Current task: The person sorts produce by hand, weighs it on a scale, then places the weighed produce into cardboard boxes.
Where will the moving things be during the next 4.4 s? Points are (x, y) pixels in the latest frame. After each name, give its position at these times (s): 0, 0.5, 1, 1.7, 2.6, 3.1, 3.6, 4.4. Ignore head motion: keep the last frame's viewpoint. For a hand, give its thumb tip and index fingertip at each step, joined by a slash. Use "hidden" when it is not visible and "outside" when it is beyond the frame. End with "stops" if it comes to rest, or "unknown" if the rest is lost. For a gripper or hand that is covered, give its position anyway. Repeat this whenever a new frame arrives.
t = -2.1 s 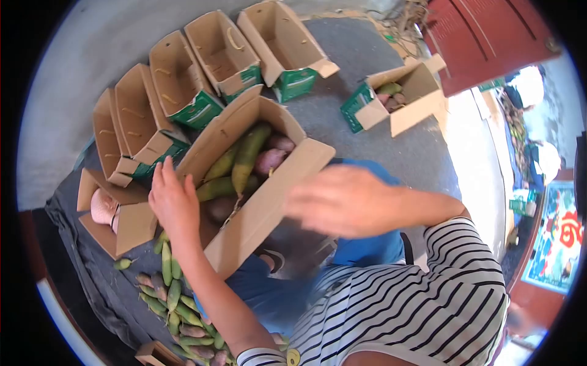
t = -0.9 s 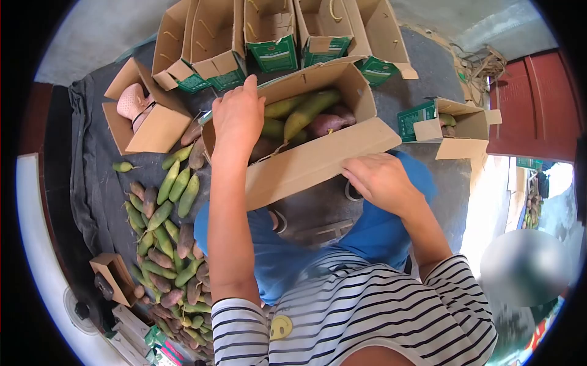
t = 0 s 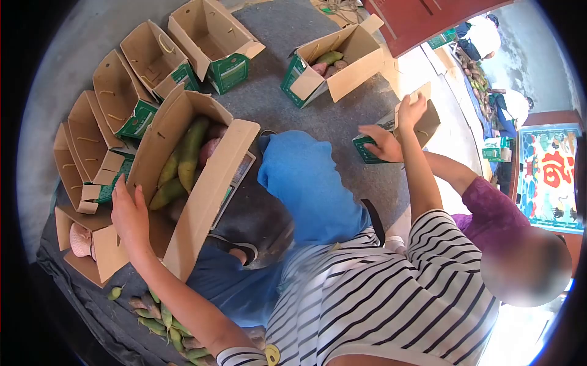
green-and-brown cardboard box full of produce: (188, 178) (192, 176) (190, 169) (192, 164) (192, 172) (190, 173) (191, 175) (161, 205)
partly filled green-and-brown cardboard box: (334, 64) (334, 64) (334, 64) (334, 64) (360, 95) (409, 178) (402, 188) hidden
empty green-and-brown cardboard box: (402, 130) (401, 134) outside (260, 18) stops
left hand: (134, 187)/(121, 175) (136, 189)/(122, 177) (133, 186)/(120, 175) (135, 182)/(122, 173) (136, 188)/(124, 177) (136, 188)/(124, 177) (130, 191)/(115, 180) (108, 218)/(88, 214)
right hand: (406, 95)/(417, 94) (401, 125)/(403, 128) outside (277, 21)/(277, 19) (389, 135)/(388, 135) (416, 197)/(415, 199) (333, 102)/(333, 98) (207, 186)/(195, 170)

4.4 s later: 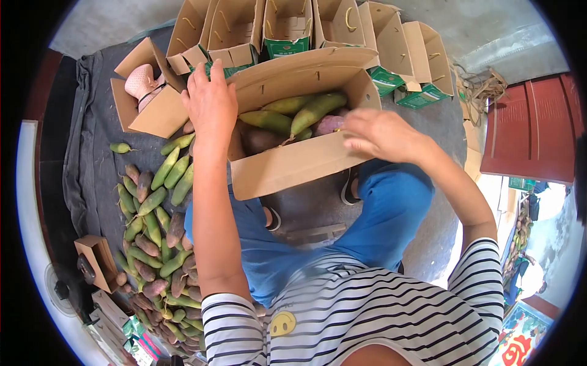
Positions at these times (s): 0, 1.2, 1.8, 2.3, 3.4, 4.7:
green-and-brown cardboard box full of produce: (301, 124) (281, 110) (281, 103) (306, 107) (327, 95) (288, 104)
green-and-brown cardboard box with yellow handles: hidden hidden hidden (481, 221) (454, 179) (465, 104)
left hand: (228, 84)/(215, 62) (302, 134)/(304, 133) (305, 129)/(304, 130) (317, 133)/(308, 126) (322, 129)/(314, 125) (309, 137)/(306, 134)
right hand: (353, 147)/(351, 129) (306, 62)/(313, 54) (306, 64)/(312, 53) (305, 72)/(308, 65) (456, 170)/(459, 170) (330, 56)/(323, 38)

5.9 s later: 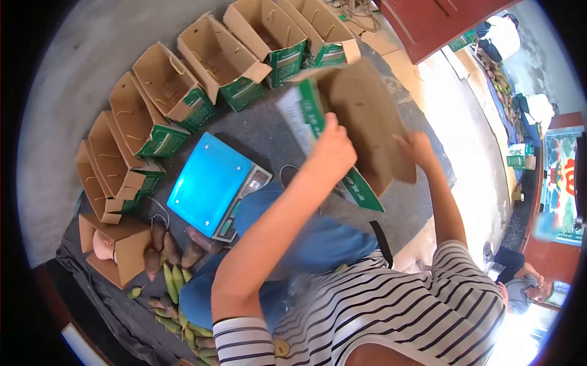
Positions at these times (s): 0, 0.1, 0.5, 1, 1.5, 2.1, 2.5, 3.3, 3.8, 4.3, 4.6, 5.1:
green-and-brown cardboard box full of produce: (349, 133) (378, 144) (423, 164) (425, 163) (429, 165) stops
green-and-brown cardboard box with yellow handles: (321, 32) (321, 32) (321, 32) (321, 32) (321, 32) (321, 32) (321, 32) (321, 32) (316, 28) (323, 30) (352, 88) (370, 98)
left hand: (337, 155)/(335, 154) (360, 152)/(357, 150) (271, 180)/(272, 162) (207, 203)/(199, 190) (211, 221)/(200, 214) (214, 222)/(203, 212) (164, 203)/(167, 181) (221, 222)/(211, 207) (219, 223)/(210, 210) (220, 220)/(212, 206) (221, 217)/(212, 202) (215, 214)/(205, 200)
right hand: (394, 138)/(405, 144) (414, 156)/(422, 162) (448, 184)/(450, 194) (454, 172)/(462, 172) (350, 180)/(349, 171) (267, 242)/(249, 219) (326, 178)/(284, 161) (303, 201)/(300, 188) (325, 57)/(328, 48) (322, 60)/(326, 56) (351, 124)/(354, 119) (369, 123)/(371, 119)

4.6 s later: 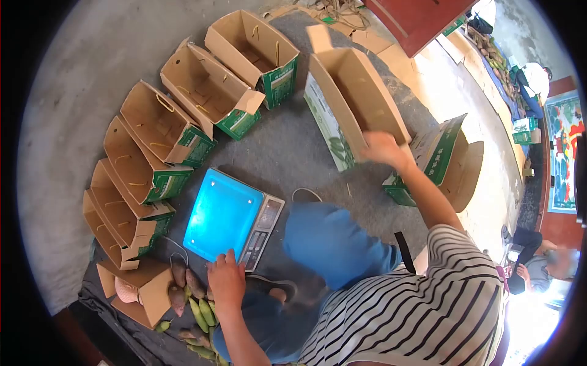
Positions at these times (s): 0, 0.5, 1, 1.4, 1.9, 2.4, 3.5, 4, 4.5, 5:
green-and-brown cardboard box with yellow handles: (356, 105) (378, 117) (183, 239) (186, 266) (190, 261) (188, 264) (198, 265) (196, 268) (181, 251) (194, 261)
long green radish: hidden hidden hidden hidden hidden outside (299, 351) outside outside (205, 277)
left hand: (241, 264)/(230, 251) (235, 264)/(223, 253) (246, 304)/(231, 307) (168, 299)/(153, 302) (187, 309)/(189, 312) (192, 309)/(193, 309) (306, 353)/(300, 353) outside outside (202, 268)/(184, 265)
right hand: (360, 144)/(361, 138) (379, 145)/(380, 138) (266, 216)/(241, 216) (230, 234)/(224, 233) (231, 226)/(225, 221) (232, 244)/(225, 244) (229, 261)/(218, 259) (229, 261)/(223, 258) (226, 257)/(220, 254) (230, 257)/(225, 254)

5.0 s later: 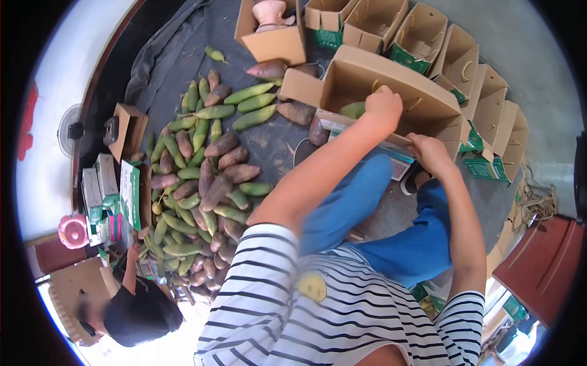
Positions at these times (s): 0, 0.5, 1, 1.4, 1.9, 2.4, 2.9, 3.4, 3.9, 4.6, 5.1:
green-and-brown cardboard box with yellow handles: (390, 105) (379, 104) (378, 105) (378, 103) (389, 101) (398, 109) (396, 106) (393, 104) (389, 100) (386, 99) (391, 109)
long green radish: (356, 111) hidden hidden hidden (379, 122) stops
purple sweet potato: (261, 208) (261, 208) (261, 208) (266, 206) (275, 210) (261, 184) (403, 105) (390, 137) stops
brownish sweet potato: (296, 113) (296, 113) (296, 113) (296, 113) (296, 113) (296, 113) (296, 113) (296, 113) (296, 113) (285, 107) (266, 89)
left hand: (393, 116)/(393, 97) (272, 163)/(267, 152) (227, 199)/(211, 187) (262, 213)/(255, 200) (277, 216)/(265, 206) (260, 190)/(263, 187) (397, 115)/(399, 88) (283, 129)/(280, 122) (313, 144)/(303, 132) (294, 108)/(296, 109) (277, 124)/(256, 100)

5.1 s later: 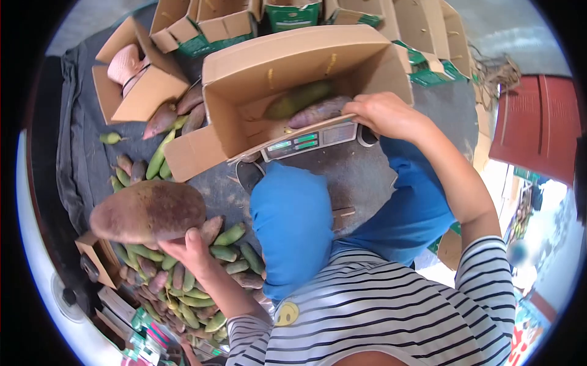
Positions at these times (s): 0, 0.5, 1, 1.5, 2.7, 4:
green-and-brown cardboard box with yellow handles: (303, 91) (319, 87) (327, 91) (312, 91) (289, 83) (300, 87)
brownish sweet potato: (149, 211) (212, 163) (255, 136) (281, 121) stops
reddish-purple sweet potato: hidden hidden hidden hidden (220, 127) (321, 88)
left hand: (192, 223)/(157, 202) (259, 144)/(254, 94) (199, 164)/(186, 155) (257, 160)/(245, 153) (220, 151)/(221, 150) (173, 213)/(155, 201)
right hand: (357, 119)/(355, 114) (358, 125)/(349, 121) (347, 124)/(343, 119) (359, 123)/(350, 117) (351, 120)/(339, 112) (358, 123)/(354, 116)

